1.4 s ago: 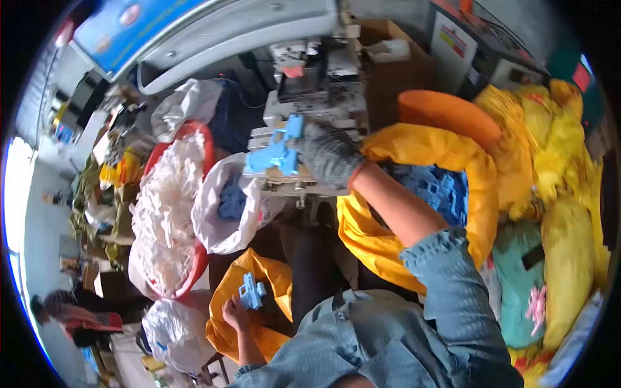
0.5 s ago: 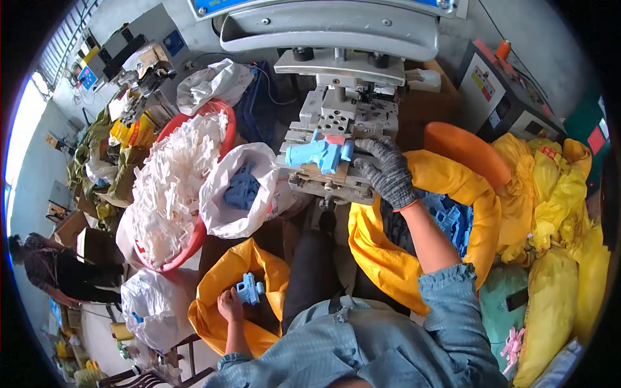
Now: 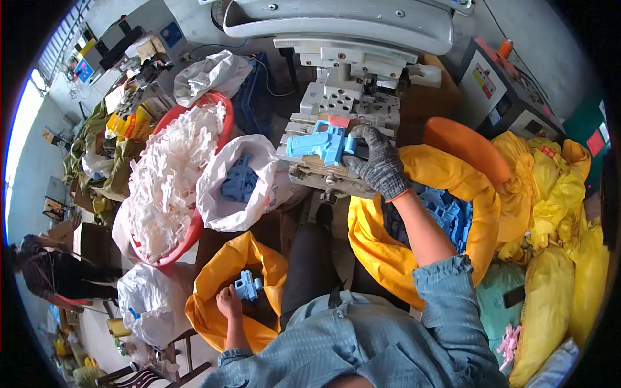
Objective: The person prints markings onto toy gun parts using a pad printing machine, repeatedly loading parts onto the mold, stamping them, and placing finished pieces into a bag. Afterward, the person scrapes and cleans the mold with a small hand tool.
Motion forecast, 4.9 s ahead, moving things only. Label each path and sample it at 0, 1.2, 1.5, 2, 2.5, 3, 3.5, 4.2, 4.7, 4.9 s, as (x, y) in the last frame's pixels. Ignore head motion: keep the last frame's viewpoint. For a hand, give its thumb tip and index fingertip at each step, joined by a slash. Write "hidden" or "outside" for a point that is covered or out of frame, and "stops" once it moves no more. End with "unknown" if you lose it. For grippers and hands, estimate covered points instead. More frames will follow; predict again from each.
light blue toy gun part: (324, 144) (259, 222) (239, 171) hidden hidden hidden hidden hidden hidden hidden
light blue toy gun part: (246, 286) (242, 220) (233, 183) hidden hidden hidden hidden hidden hidden hidden
left hand: (231, 286)/(233, 293) (217, 220)/(221, 220) (213, 194)/(202, 191) (263, 190)/(262, 185) (254, 223)/(254, 219) (249, 234)/(250, 230) (269, 259)/(268, 258) (276, 272)/(272, 270) (282, 270)/(278, 269) (281, 271)/(278, 269)
right hand: (350, 158)/(356, 137) (340, 250)/(336, 229) (358, 242)/(357, 229) (375, 199)/(373, 192) (419, 156)/(417, 152) (417, 147)/(415, 143) (409, 104)/(412, 105) (393, 92)/(393, 92) (386, 97)/(387, 92) (398, 88)/(399, 87)

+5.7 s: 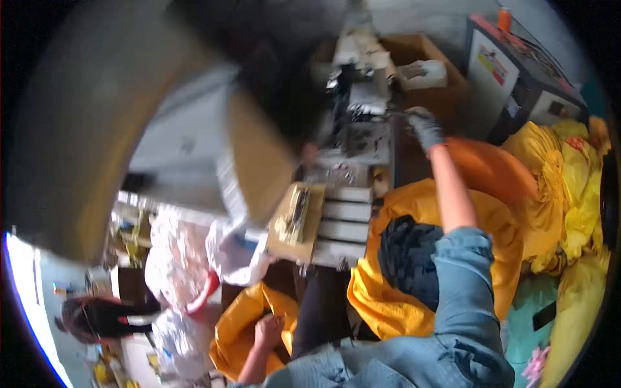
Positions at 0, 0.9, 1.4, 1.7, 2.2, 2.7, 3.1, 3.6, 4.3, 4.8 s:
thin metal scraping tool: (400, 114) (267, 242) (267, 232) (265, 232) (269, 227) (271, 223) (270, 220) (274, 226) stops
left hand: (282, 319)/(282, 321) (327, 321)/(328, 317) (324, 320)/(325, 316) stops
right hand: (407, 116)/(404, 112) (272, 246)/(277, 233) (271, 234)/(269, 225) (272, 234)/(268, 225) (275, 223)/(275, 213) (274, 220)/(275, 206) (272, 210)/(274, 201) (280, 224)/(281, 213) (277, 206)/(283, 194) (279, 220)/(281, 210)

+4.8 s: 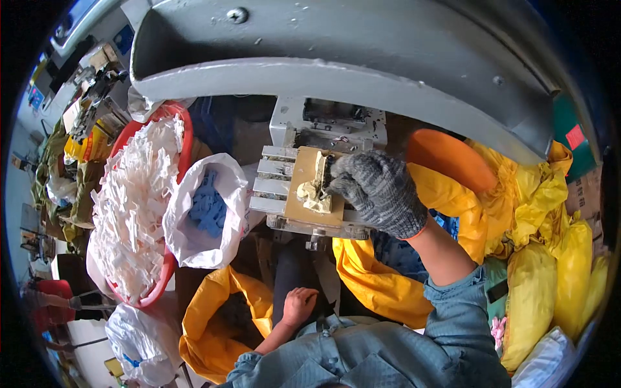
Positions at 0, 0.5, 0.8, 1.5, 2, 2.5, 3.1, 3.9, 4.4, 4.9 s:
thin metal scraping tool: (328, 188) (325, 184) (318, 183) (324, 188) (319, 204) (333, 202) (333, 189) (334, 189) (325, 193) (316, 194)
right hand: (338, 181)/(341, 170) (334, 168)/(334, 159) (326, 171)/(330, 157) (334, 188)/(336, 178) (329, 208)/(330, 196) (342, 210)/(343, 198) (342, 194)/(348, 181) (355, 181)/(356, 170) (334, 193)/(339, 181) (323, 199)/(324, 180)

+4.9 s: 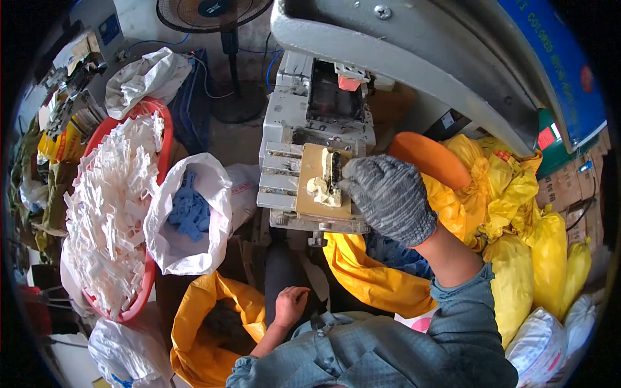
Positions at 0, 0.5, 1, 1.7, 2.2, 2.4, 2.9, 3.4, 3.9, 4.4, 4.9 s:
thin metal scraping tool: (340, 185) (354, 182) (363, 168) (347, 186) (338, 179) (337, 180) (345, 175) (349, 178) (354, 178) (342, 170) (337, 171)
right hand: (347, 190)/(347, 172) (360, 184)/(365, 172) (385, 166)/(390, 157) (354, 187)/(358, 175) (345, 174)/(351, 165) (343, 178)/(350, 167) (353, 169)/(356, 159) (356, 173)/(360, 162) (367, 162)/(369, 158) (349, 156)/(349, 151) (338, 162)/(343, 153)

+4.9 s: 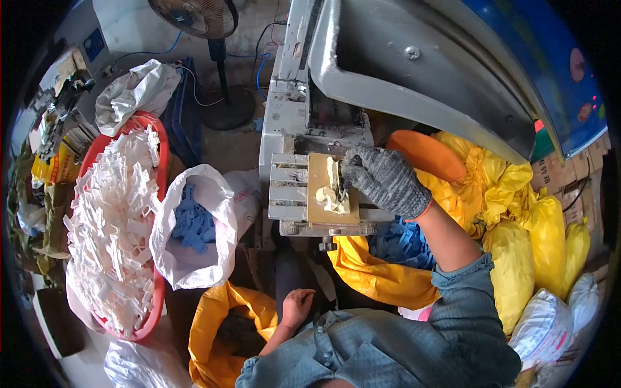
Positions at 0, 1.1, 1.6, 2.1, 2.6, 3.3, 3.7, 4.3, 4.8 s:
right hand: (347, 173)/(349, 164) (334, 175)/(342, 164) (358, 174)/(359, 168) (349, 168)/(347, 161) (358, 171)/(360, 167) (351, 167)/(350, 156) (354, 179)/(355, 169) (357, 186)/(362, 177) (362, 187)/(364, 178)

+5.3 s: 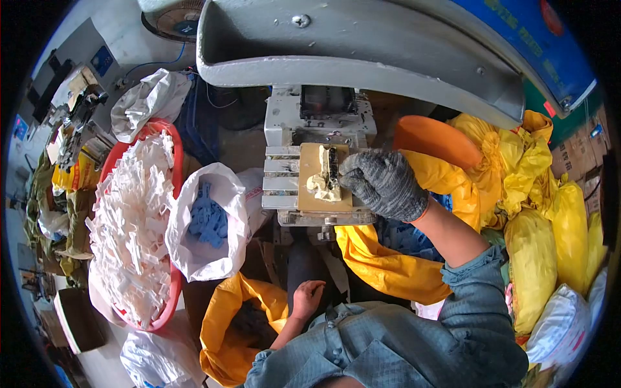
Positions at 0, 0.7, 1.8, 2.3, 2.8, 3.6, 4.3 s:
thin metal scraping tool: (338, 180) (337, 180) (340, 183) (346, 178) (342, 188) (339, 197) (347, 193)
right hand: (344, 183)/(348, 168) (345, 186)/(346, 173) (349, 188)/(350, 175) (355, 183)/(359, 168) (351, 196)/(351, 182) (350, 208)/(346, 194) (365, 210)/(359, 198)

